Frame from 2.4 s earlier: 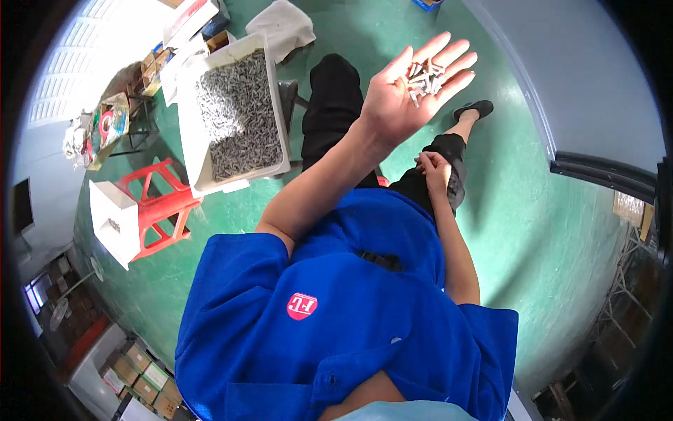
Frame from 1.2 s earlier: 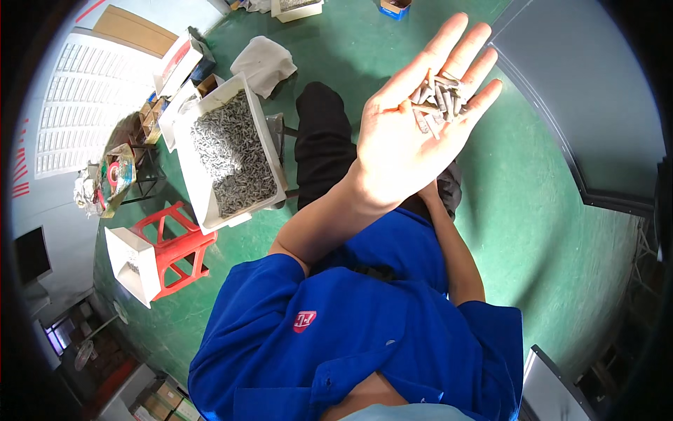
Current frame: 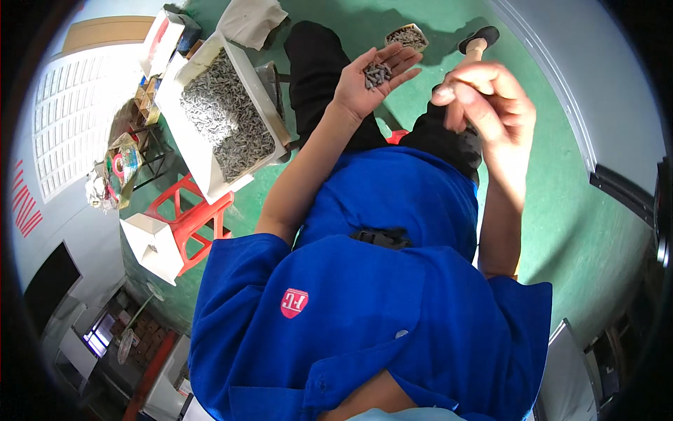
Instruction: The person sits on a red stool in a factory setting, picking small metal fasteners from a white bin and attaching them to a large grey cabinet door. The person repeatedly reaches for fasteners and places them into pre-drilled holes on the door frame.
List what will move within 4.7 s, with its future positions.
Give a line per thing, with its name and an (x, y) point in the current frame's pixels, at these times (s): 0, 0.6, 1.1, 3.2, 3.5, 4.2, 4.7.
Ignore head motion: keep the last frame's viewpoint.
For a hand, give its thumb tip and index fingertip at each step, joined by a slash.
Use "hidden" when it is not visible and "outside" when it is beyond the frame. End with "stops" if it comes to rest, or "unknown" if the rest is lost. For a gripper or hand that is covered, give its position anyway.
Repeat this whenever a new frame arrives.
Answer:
handful of small grey fasteners: (376, 75) hidden hidden (388, 107) (390, 107) (391, 106) (379, 108)
left hand: (373, 50)/(401, 48) (378, 96)/(390, 99) (380, 92)/(388, 95) (393, 92)/(399, 101) (403, 97)/(406, 101) (395, 92)/(402, 101) (385, 87)/(384, 102)
right hand: (464, 87)/(455, 80) (376, 125)/(377, 113) (379, 111)/(379, 96) unknown

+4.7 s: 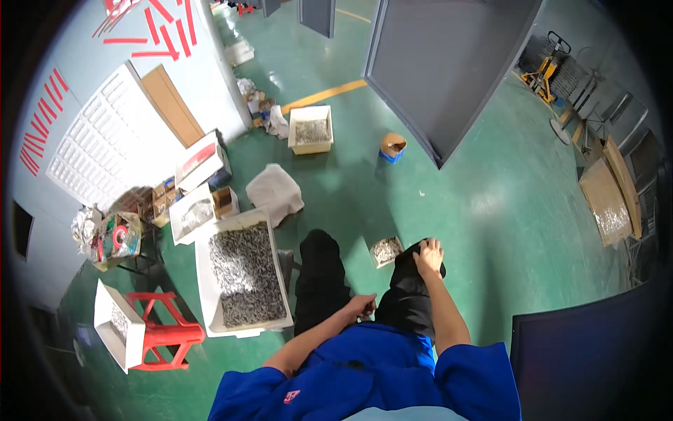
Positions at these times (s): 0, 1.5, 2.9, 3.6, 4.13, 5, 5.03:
handful of small grey fasteners: (368, 310) hidden hidden hidden (372, 290) stops
left hand: (375, 294)/(373, 306) (324, 246)/(323, 247) (319, 261)/(319, 257) (343, 260)/(345, 258) (376, 278)/(379, 285) stops
right hand: (416, 255)/(423, 245) (370, 262)/(375, 255) (357, 270)/(354, 261) (359, 283)/(354, 278) (442, 269)/(448, 262) (421, 279)/(424, 275) (420, 280)/(424, 276)

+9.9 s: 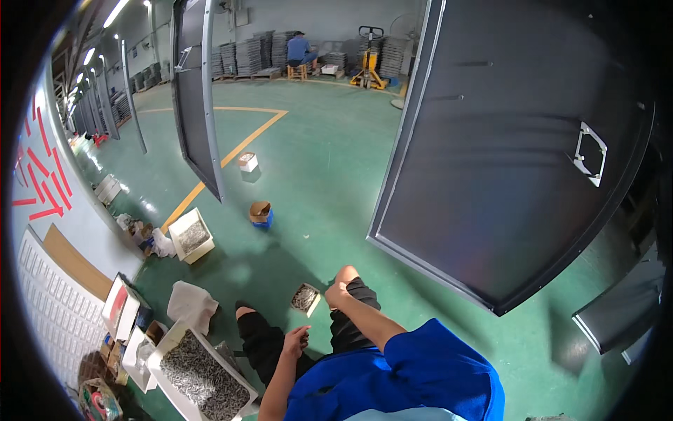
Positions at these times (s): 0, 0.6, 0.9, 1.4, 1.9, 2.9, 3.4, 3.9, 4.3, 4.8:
handful of small grey fasteners: (303, 340) (301, 331) (297, 333) (297, 330) (297, 329) (296, 320) (297, 319) (295, 321) hidden hidden
left hand: (305, 328)/(308, 329) (302, 321)/(305, 319) (299, 320)/(301, 320) (295, 321)/(297, 323) (295, 318)/(301, 319) (294, 311)/(300, 311) (295, 309)/(301, 310) (291, 312)/(296, 313) (287, 314)/(293, 318) (296, 317)/(298, 321)
right hand: (333, 305)/(334, 300) (322, 302)/(324, 300) (311, 304)/(313, 301) (303, 304)/(304, 299) (309, 314)/(311, 312) (322, 314)/(317, 304) (310, 310)/(313, 305) (300, 313)/(304, 309) (298, 318)/(300, 315) (308, 315)/(308, 312)

